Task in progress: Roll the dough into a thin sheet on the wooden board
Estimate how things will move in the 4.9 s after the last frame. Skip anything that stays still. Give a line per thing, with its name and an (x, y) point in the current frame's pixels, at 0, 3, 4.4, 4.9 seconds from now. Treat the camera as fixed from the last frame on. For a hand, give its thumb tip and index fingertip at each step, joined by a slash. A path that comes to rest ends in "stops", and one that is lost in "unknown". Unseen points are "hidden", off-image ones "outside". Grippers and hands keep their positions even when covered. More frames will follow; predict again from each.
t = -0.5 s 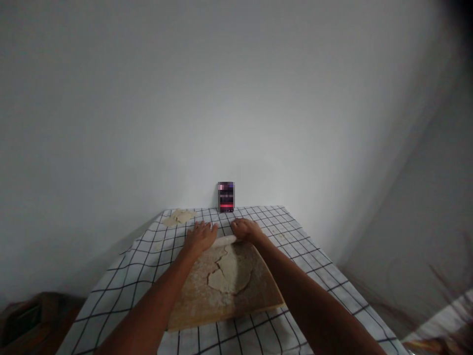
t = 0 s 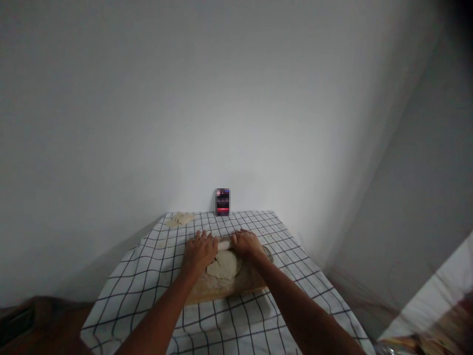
left hand: (214, 241)/(214, 237) (209, 240)/(213, 240) (219, 246)/(216, 241) (219, 228)/(214, 229)
right hand: (233, 236)/(233, 240) (230, 234)/(230, 235) (237, 240)/(235, 240) (233, 225)/(232, 227)

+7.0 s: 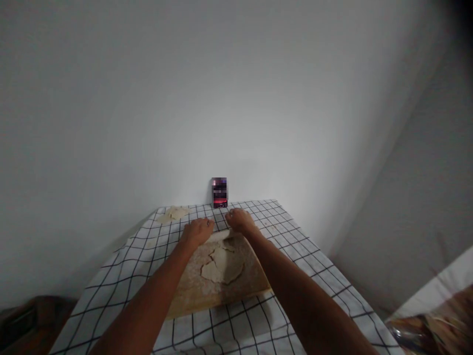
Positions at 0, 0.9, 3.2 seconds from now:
pale wooden rolling pin: (220, 236) (221, 231) (223, 247)
right hand: (226, 214)/(229, 218) (229, 217)/(233, 224) (236, 237)/(239, 243)

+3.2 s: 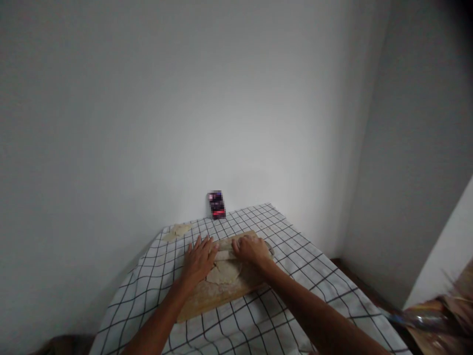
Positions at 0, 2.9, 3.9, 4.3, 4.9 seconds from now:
pale wooden rolling pin: (225, 254) (232, 254) (233, 243) (233, 247) (231, 261)
left hand: (213, 249)/(214, 240) (220, 252)/(223, 249) (220, 230)/(219, 232) unknown
right hand: (235, 243)/(240, 249) (245, 249)/(243, 253) (237, 224)/(241, 228) (241, 231)/(245, 236) (247, 254)/(247, 257)

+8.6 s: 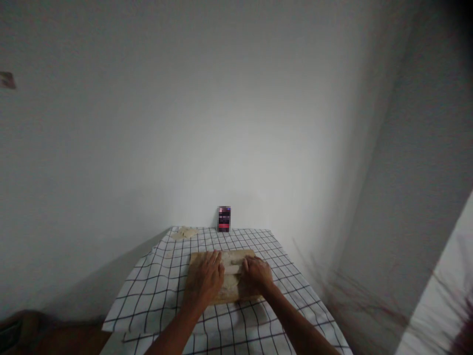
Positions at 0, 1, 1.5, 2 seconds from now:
left hand: (221, 268)/(226, 256) (230, 255)/(227, 250) unknown
right hand: (245, 261)/(244, 267) (247, 254)/(243, 255) (244, 247)/(246, 251) (246, 256)/(243, 256)

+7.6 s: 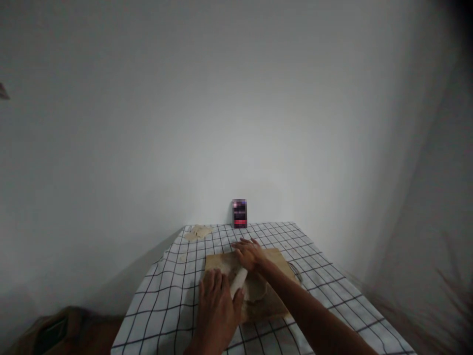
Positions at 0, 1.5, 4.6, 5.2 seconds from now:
pale wooden rolling pin: (239, 281) (232, 270) (255, 257) (254, 263)
left hand: (236, 291)/(230, 276) (227, 277)/(227, 269) (227, 289)/(232, 275) (234, 299)/(235, 289)

